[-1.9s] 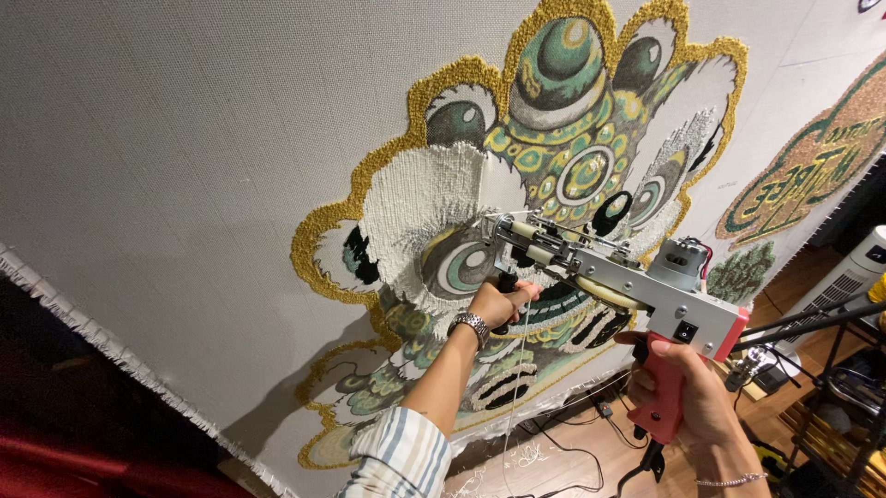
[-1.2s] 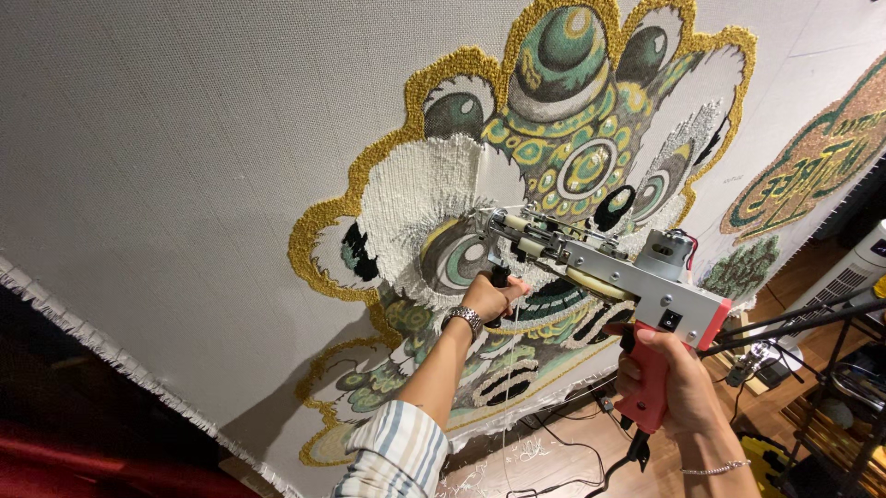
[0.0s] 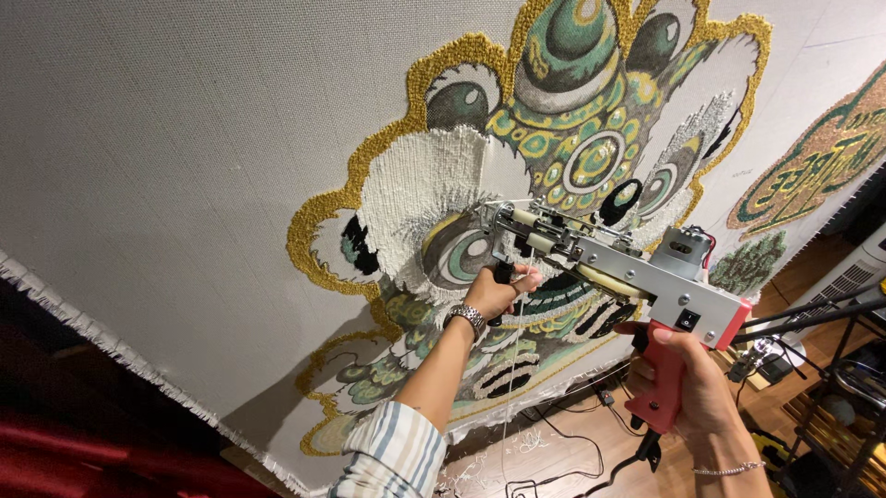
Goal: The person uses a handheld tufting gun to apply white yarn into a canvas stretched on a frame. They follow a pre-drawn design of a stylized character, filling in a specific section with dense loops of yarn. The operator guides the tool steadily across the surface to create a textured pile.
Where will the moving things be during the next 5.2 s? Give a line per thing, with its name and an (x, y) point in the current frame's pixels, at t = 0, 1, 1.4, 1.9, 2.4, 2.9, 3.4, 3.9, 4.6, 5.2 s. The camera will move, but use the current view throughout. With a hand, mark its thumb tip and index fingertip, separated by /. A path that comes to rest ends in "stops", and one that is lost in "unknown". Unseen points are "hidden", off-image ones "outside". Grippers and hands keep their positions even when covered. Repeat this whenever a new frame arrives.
red and silver tufting gun: (634, 277) (588, 269) (587, 259) (589, 253) (598, 240) (594, 241) (603, 225) (612, 210) (647, 215) (719, 244)
white yarn strand: (516, 349) (516, 320) (538, 303) (535, 303) (559, 283) (527, 271) (563, 291) (568, 301) (575, 297) (577, 321)
left hand: (540, 278)/(535, 276) (504, 246)/(498, 252) (499, 236)/(494, 250) (499, 230)/(495, 243) (500, 217)/(496, 229) (500, 215)/(502, 222) (505, 202)/(499, 222) (507, 190)/(500, 208) (551, 207)/(533, 189) (591, 233)/(588, 241)
right hand: (661, 334)/(618, 331) (588, 316)/(579, 320) (588, 309)/(584, 319) (592, 300)/(590, 308) (596, 292)/(594, 304) (593, 295)/(587, 302) (603, 280)/(603, 285) (608, 268)/(608, 276) (656, 287)/(630, 273) (765, 324)/(692, 305)

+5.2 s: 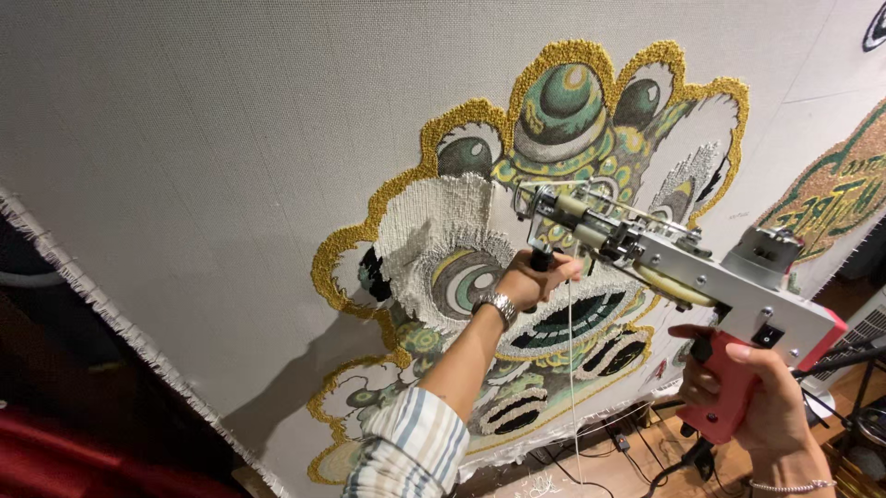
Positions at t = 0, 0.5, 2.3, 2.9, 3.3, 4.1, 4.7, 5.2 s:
red and silver tufting gun: (695, 277) (653, 321) (481, 422) (525, 381) (644, 362) (672, 358) (655, 317) (635, 306)
white yarn strand: (572, 349) (547, 396) hidden outside (551, 478) (544, 458) (534, 395) (524, 381)
left hand: (582, 267)/(580, 275) (539, 331)/(546, 330) (432, 476)/(446, 484) (460, 439)/(465, 430) (534, 385)/(535, 385) (556, 369)/(552, 376) (559, 309)/(543, 321) (545, 301)/(530, 320)
right hand: (737, 348)/(676, 333) (698, 353)/(659, 378) unknown

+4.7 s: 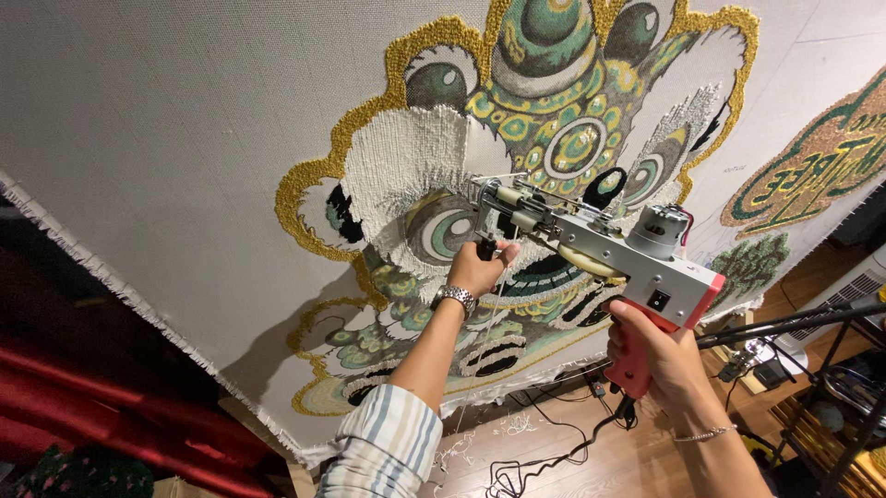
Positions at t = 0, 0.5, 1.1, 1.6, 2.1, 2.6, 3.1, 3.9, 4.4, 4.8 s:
red and silver tufting gun: (612, 256) (594, 244) (572, 236) (540, 248) (536, 245) (543, 236) (545, 228) (554, 212) (555, 206) (554, 203)
white yarn strand: (490, 329) (482, 316) (478, 318) (482, 283) (479, 283) (482, 273) (503, 277) (476, 293) (508, 276) (512, 282)
left hand: (521, 247)/(506, 259) (507, 239)/(493, 258) (486, 232)/(473, 239) (446, 219)/(426, 221) (439, 209)/(418, 211) (440, 204)/(423, 207) (442, 196)/(419, 190) (445, 182)/(424, 189) (447, 175)/(421, 181) (444, 170)/(422, 177)
right hand: (618, 309)/(620, 310) (598, 290)/(601, 294) (565, 277)/(572, 284) (521, 288)/(525, 292) (520, 287)/(524, 290) (528, 281)/(531, 284) (529, 276)/(533, 280) (536, 260)/(542, 264) (537, 253)/(542, 256) (535, 252)/(540, 254)

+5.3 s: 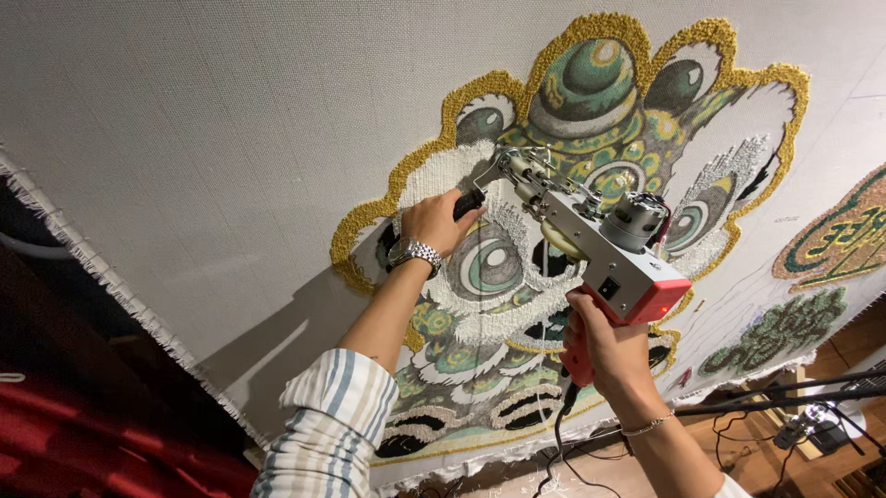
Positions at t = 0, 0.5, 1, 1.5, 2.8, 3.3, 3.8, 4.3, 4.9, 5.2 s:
red and silver tufting gun: (592, 248) (596, 247) (624, 260) (718, 291) (646, 307) (622, 295) (591, 288) (588, 287) (593, 278) (597, 273)
white yarn strand: (543, 315) (545, 315) (553, 323) (581, 355) (536, 381) (519, 376) (539, 348) (538, 344) (553, 341) (549, 328)
left hand: (482, 209)/(459, 215) (485, 208)/(464, 211) (523, 236)/(502, 236) (598, 265)/(595, 267) (545, 307)/(539, 313) (531, 290)/(526, 294) (506, 265)/(484, 275) (501, 258)/(482, 266) (500, 251)/(481, 258) (501, 245)/(486, 257)
right hand: (574, 296)/(577, 302) (575, 298)/(580, 305) (610, 321)/(605, 315) (724, 372)/(701, 355) (652, 372)/(632, 365) (619, 354)/(607, 350) (587, 341)/(581, 339) (584, 338)/(587, 340) (587, 330)/(585, 337) (588, 326)/(591, 328)

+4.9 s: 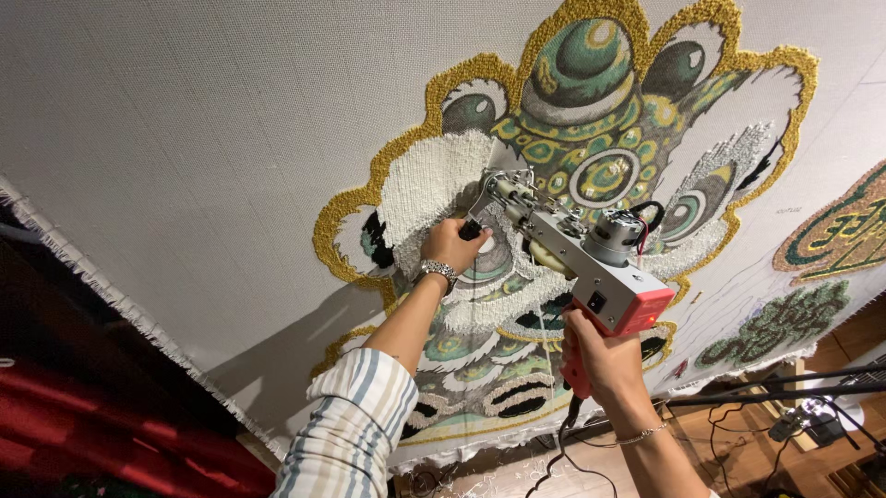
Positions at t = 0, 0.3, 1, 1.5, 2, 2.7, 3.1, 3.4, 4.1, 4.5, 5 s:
red and silver tufting gun: (581, 261) (584, 257) (590, 240) (595, 233) (600, 233) (606, 234) (652, 248) (694, 264) (664, 299) (649, 297) (641, 295)
white yarn strand: (541, 325) (537, 312) (542, 325) (566, 296) (573, 292) (564, 300) (565, 318) (555, 328) (544, 356) (519, 355) (531, 361)
left hand: (491, 234)/(472, 241) (491, 227)/(476, 240) (495, 212)/(476, 224) (497, 204)/(479, 213) (498, 199)/(482, 211) (508, 202)/(488, 219) (560, 228)/(552, 219) (586, 241)/(581, 239) (562, 272)/(560, 276) (546, 288)/(535, 291) (544, 282)/(538, 283)
right hand: (570, 313)/(569, 320) (571, 309)/(574, 311) (577, 293)/(577, 299) (581, 287)/(580, 291) (585, 286)/(583, 286) (589, 292)/(583, 289) (647, 323)/(638, 313) (700, 339)/(672, 317) (672, 367)/(646, 352) (652, 364)/(625, 351) (643, 356)/(620, 349)

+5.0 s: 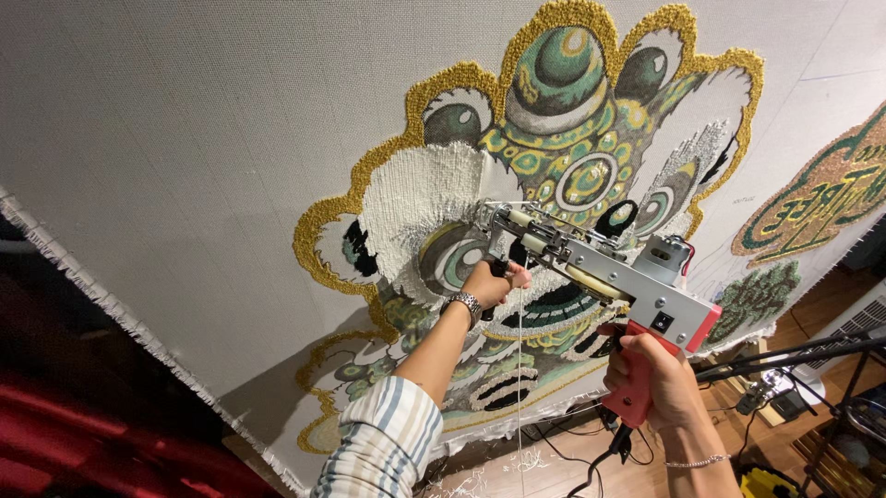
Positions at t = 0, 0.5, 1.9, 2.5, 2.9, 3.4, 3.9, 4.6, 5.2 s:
red and silver tufting gun: (620, 279) (622, 282) (579, 261) (569, 264) (572, 258) (577, 246) (581, 240) (584, 230) (586, 227)
white yarn strand: (521, 353) (513, 354) (519, 327) (522, 330) (547, 325) (546, 308) (535, 304) (524, 304) (553, 301)
left hand: (528, 275)/(522, 276) (528, 272)/(527, 276) (484, 252)/(465, 256) (458, 249)/(446, 251) (459, 241)/(448, 241) (459, 230)/(453, 232) (459, 226)/(452, 231) (463, 218)/(453, 216) (463, 213)/(456, 215)
right hand: (628, 338)/(605, 333) (632, 342)/(623, 335) (579, 313)/(569, 308) (567, 313)/(564, 319) (567, 306)/(561, 306) (573, 295)/(571, 300) (574, 291)/(571, 292) (576, 284)/(573, 285) (577, 283)/(573, 282)

